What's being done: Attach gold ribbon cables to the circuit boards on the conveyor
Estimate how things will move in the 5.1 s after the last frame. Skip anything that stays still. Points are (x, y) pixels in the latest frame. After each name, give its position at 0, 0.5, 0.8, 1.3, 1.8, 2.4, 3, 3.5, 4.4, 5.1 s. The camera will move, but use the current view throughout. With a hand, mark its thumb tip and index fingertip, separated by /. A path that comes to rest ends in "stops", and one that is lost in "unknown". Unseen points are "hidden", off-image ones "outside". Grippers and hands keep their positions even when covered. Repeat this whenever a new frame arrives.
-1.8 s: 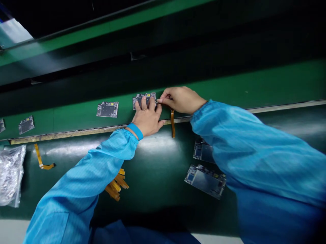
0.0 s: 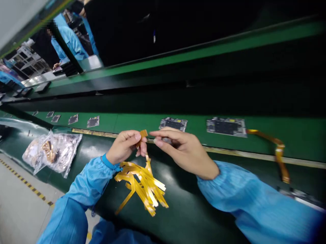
dark circuit board: (173, 125) (173, 125) (187, 126) (137, 121) (143, 121) (151, 122) (154, 122) (158, 121) (164, 122) (170, 121)
gold ribbon cable: (143, 138) (208, 145) (198, 143) (189, 141) (169, 132) (170, 135) (171, 135) (177, 136) (190, 135) (196, 137)
metal tweezers: (164, 140) (256, 133) (217, 130) (185, 128) (168, 121) (169, 123) (169, 123) (174, 123) (182, 123) (189, 124)
left hand: (144, 135)/(144, 144) (186, 131)/(188, 130) (177, 132)/(186, 123) (133, 127)/(140, 117) (147, 124)/(147, 126) (147, 123)/(148, 126) (150, 131)/(153, 128) (154, 132)/(158, 129) (164, 138)/(169, 131) (185, 143)/(183, 128)
right hand: (152, 141)/(146, 139) (226, 132)/(220, 137) unknown

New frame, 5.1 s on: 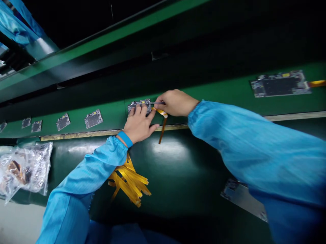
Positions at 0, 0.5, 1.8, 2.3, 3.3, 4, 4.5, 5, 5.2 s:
dark circuit board: (139, 106) (144, 106) (235, 100) stops
dark circuit board: (94, 119) (94, 119) (94, 119) (105, 123) hidden (123, 115) (126, 115) (130, 114) (132, 114)
gold ribbon cable: (165, 117) (174, 121) (215, 115) stops
gold ribbon cable: hidden hidden hidden (88, 183) (131, 127) (137, 125) (141, 126) (148, 125) (150, 126)
metal tweezers: (158, 103) (167, 103) (122, 159) (114, 160) (142, 112) (143, 112) (149, 113) (153, 112) (155, 112)
left hand: (157, 124)/(153, 109) (163, 124)/(158, 109) (109, 138)/(112, 138) (111, 131)/(112, 124) (126, 116)/(125, 118) (124, 120)/(128, 120) (128, 122)/(131, 121) (131, 122)/(134, 122) (133, 122)/(136, 121)
right hand: (154, 106)/(154, 109) (158, 106)/(157, 107) (120, 161)/(119, 161) (107, 163)/(110, 165) (131, 117)/(135, 116) (135, 116)/(137, 116) (139, 116)/(142, 116) (146, 115)/(147, 116) (148, 115)/(149, 115)

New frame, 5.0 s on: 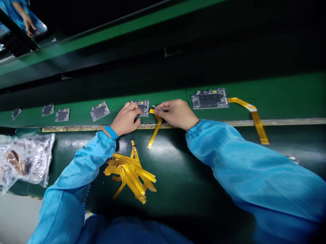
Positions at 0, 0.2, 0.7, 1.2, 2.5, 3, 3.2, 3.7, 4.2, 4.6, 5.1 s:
dark circuit board: (141, 108) (143, 108) (149, 107) (152, 105) (166, 104) (245, 95) stops
dark circuit board: (100, 111) (100, 111) (100, 111) (100, 111) (100, 111) (127, 110) (127, 110) (131, 110) (132, 108) (137, 107) (144, 105)
gold ribbon cable: (159, 121) (162, 121) (170, 119) (176, 119) (197, 122) (290, 113) stops
gold ribbon cable: hidden hidden hidden hidden hidden hidden hidden (117, 171) hidden (163, 117) (173, 113)
metal tweezers: (160, 109) (163, 109) (167, 106) (172, 104) hidden (151, 131) (125, 150) (121, 152) (175, 104) (161, 104) (158, 104)
left hand: (138, 118)/(140, 118) (140, 118)/(142, 117) (145, 120)/(148, 117) (156, 124)/(158, 112) (181, 129)/(175, 111) (126, 117)/(130, 114) (115, 123)/(118, 120) (122, 120)/(124, 112) (125, 115)/(134, 105) (142, 109)/(141, 110) (139, 109)/(140, 111)
right hand: (153, 112)/(153, 112) (155, 112)/(156, 112) (156, 110)/(159, 112) (162, 109)/(164, 112) (175, 106)/(177, 107) (146, 135)/(145, 134) (124, 152)/(120, 152) (110, 157)/(115, 158) (152, 111)/(153, 112) (150, 107)/(152, 111) (151, 107)/(152, 110)

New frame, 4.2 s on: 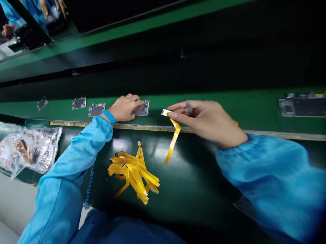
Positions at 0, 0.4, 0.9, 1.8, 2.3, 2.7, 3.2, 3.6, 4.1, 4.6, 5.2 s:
dark circuit board: (141, 108) (147, 107) (155, 106) (166, 106) (164, 105) (167, 105) (175, 105) (179, 105) (181, 113) stops
dark circuit board: (97, 110) (97, 110) (97, 110) (97, 110) (97, 110) (97, 110) (97, 110) (97, 110) (131, 111) (135, 111) (141, 111)
gold ribbon cable: (177, 129) (169, 123) (169, 120) (182, 120) (186, 119) (188, 120) (199, 125) (206, 124) (263, 121) stops
metal tweezers: (189, 107) (172, 107) (169, 106) (178, 104) (182, 103) (186, 105) (189, 105) (192, 106) (196, 107) (129, 151) (159, 132)
left hand: (133, 114)/(143, 105) (151, 110)/(150, 111) (148, 109)/(149, 111) (156, 116)/(161, 114) (174, 127)/(175, 112) (180, 126)/(177, 111) (187, 126)/(184, 111) (184, 126)/(188, 116) (128, 116)/(131, 112) (121, 131)/(124, 130) (132, 116)/(136, 112)
right hand: (164, 113)/(163, 113) (160, 109)/(162, 113) (161, 108)/(161, 112) (168, 108)/(171, 110) (174, 107)/(175, 110) (178, 107)/(178, 109) (184, 107)/(184, 109) (190, 108)/(193, 111) (179, 112)/(184, 110) (128, 154)/(127, 152) (127, 156)/(122, 159)

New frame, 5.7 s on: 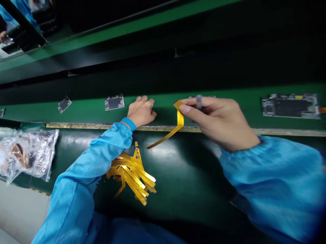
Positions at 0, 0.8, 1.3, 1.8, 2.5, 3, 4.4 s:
dark circuit board: (143, 110) (156, 108) (160, 108) (158, 106) (166, 107) outside outside
dark circuit board: (115, 102) (115, 102) (115, 102) (115, 102) (115, 102) (143, 101) hidden
gold ribbon cable: (180, 123) (190, 118) (200, 118) (199, 119) (207, 123) hidden hidden
metal tweezers: (199, 102) (174, 104) (178, 104) (181, 105) (160, 126) (145, 141) (162, 104)
left hand: (151, 112)/(150, 111) (147, 113)/(152, 114) (156, 117)/(160, 115) (173, 126)/(172, 112) (185, 127)/(180, 114) (133, 108)/(136, 107) (140, 108)/(139, 109)
right hand: (176, 107)/(173, 105) (166, 108)/(166, 112) (167, 108)/(171, 113) (171, 108)/(173, 110) (182, 108)/(181, 110) (142, 141)/(139, 141) (150, 107)/(154, 113)

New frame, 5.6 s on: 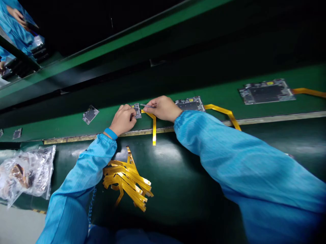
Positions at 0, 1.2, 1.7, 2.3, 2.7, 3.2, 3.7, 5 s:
dark circuit board: (135, 111) (140, 109) (144, 109) (150, 111) (148, 116) stops
dark circuit board: (91, 115) (91, 115) (91, 115) (91, 115) (101, 117) (90, 131) hidden (102, 126)
gold ribbon cable: (154, 118) (166, 117) (175, 122) (186, 127) (177, 120) stops
gold ribbon cable: hidden hidden hidden hidden hidden hidden (119, 178) (143, 127)
metal tweezers: (149, 106) (158, 104) (155, 113) (150, 124) (146, 133) (116, 162) (123, 171) (138, 114)
left hand: (131, 117)/(134, 118) (159, 125)/(153, 112) (164, 123)/(157, 111) (157, 120)/(157, 112) (110, 119)/(110, 109) (101, 128)/(111, 116) (118, 122)/(118, 121) (120, 126)/(123, 127)
right hand: (143, 109)/(143, 111) (153, 108)/(153, 110) (157, 107)/(157, 107) (164, 106)/(166, 107) (141, 136)/(141, 134) (116, 164)/(116, 165) (115, 169)/(114, 175) (133, 118)/(135, 120)

